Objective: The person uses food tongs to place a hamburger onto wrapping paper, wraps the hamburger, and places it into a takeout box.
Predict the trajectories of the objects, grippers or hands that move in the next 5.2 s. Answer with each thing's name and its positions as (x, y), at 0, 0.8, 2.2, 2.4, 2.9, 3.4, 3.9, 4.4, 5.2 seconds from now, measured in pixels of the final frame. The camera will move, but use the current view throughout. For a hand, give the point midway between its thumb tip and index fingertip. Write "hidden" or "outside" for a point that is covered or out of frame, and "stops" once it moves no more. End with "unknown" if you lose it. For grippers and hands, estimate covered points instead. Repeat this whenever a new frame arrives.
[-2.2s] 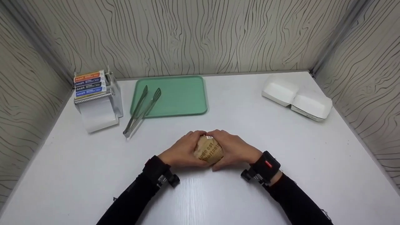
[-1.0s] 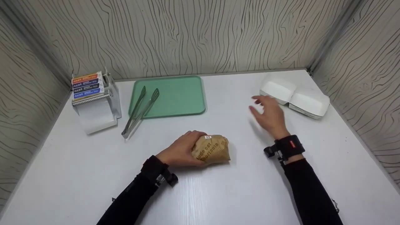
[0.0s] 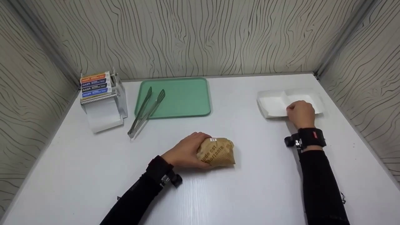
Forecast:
hamburger wrapped in brown paper: (216, 152) (212, 143) (213, 145) (213, 144) (212, 144) (212, 144) (218, 146) (221, 146) (219, 152)
white and green clamshell takeout box: (290, 104) (237, 137) (216, 145) (216, 145) (217, 143) (214, 141) stops
left hand: (216, 159) (213, 151) (216, 153) (215, 152) (214, 151) (214, 151) (221, 153) (212, 141) (209, 156)
right hand: (292, 114) (245, 145) (225, 146) (227, 143) (232, 144) (234, 124) (224, 153) (232, 152) (228, 158)

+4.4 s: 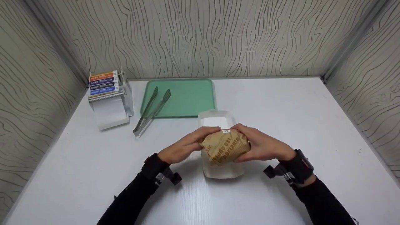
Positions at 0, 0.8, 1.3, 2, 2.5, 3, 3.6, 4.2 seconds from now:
hamburger wrapped in brown paper: (225, 146) (223, 152) (222, 155) (223, 155) (223, 156) (222, 156) (221, 158) (220, 160)
left hand: (217, 141) (212, 156) (213, 159) (218, 160) (219, 166) (220, 163) (218, 157) (215, 162)
right hand: (236, 153) (231, 159) (229, 161) (228, 160) (235, 157) (236, 156) (238, 156) (238, 160)

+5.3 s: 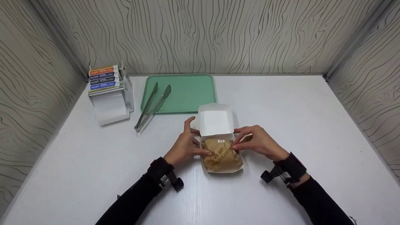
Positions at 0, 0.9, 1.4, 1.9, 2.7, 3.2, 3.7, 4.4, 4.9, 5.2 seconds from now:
hamburger wrapped in brown paper: (222, 155) (221, 154) (221, 167) hidden hidden hidden hidden hidden hidden hidden
white and green clamshell takeout box: (219, 137) (222, 141) (221, 150) (220, 149) (220, 149) (221, 150) (221, 150) (218, 149) stops
left hand: (208, 141) (214, 141) (212, 147) (210, 156) (209, 156) (209, 157) (210, 158) (208, 152) stops
right hand: (238, 151) (237, 140) (241, 144) (239, 144) (235, 155) (234, 156) (236, 158) (238, 158) (235, 160) (235, 160)

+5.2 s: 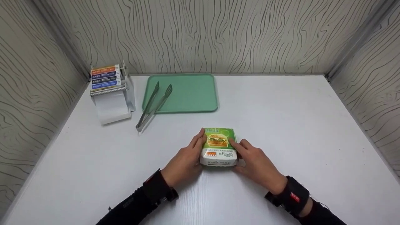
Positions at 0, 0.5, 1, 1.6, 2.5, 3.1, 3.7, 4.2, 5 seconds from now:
white and green clamshell takeout box: (219, 148) (221, 146) (222, 145) (222, 143) stops
left hand: (208, 154) (210, 153) (214, 150) (214, 147) (211, 140) (215, 138) stops
right hand: (236, 159) (236, 158) (237, 154) (236, 149) (229, 139) (227, 137) (227, 136) (228, 136) (225, 138)

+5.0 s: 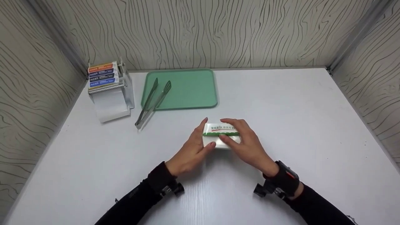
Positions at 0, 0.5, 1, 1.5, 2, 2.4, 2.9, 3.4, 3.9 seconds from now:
right hand: (225, 134) (225, 135) (225, 135) (225, 135) (224, 135) (228, 134) (229, 136) (232, 140) (231, 143)

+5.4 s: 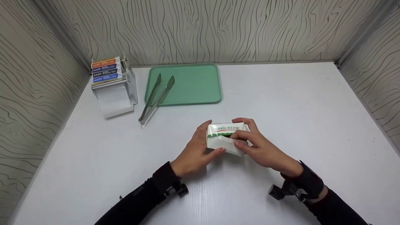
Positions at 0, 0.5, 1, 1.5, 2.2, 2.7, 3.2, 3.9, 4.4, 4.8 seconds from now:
right hand: (237, 149) (235, 150) (235, 151) (238, 146) (236, 134) (239, 133) (238, 133) (235, 135) stops

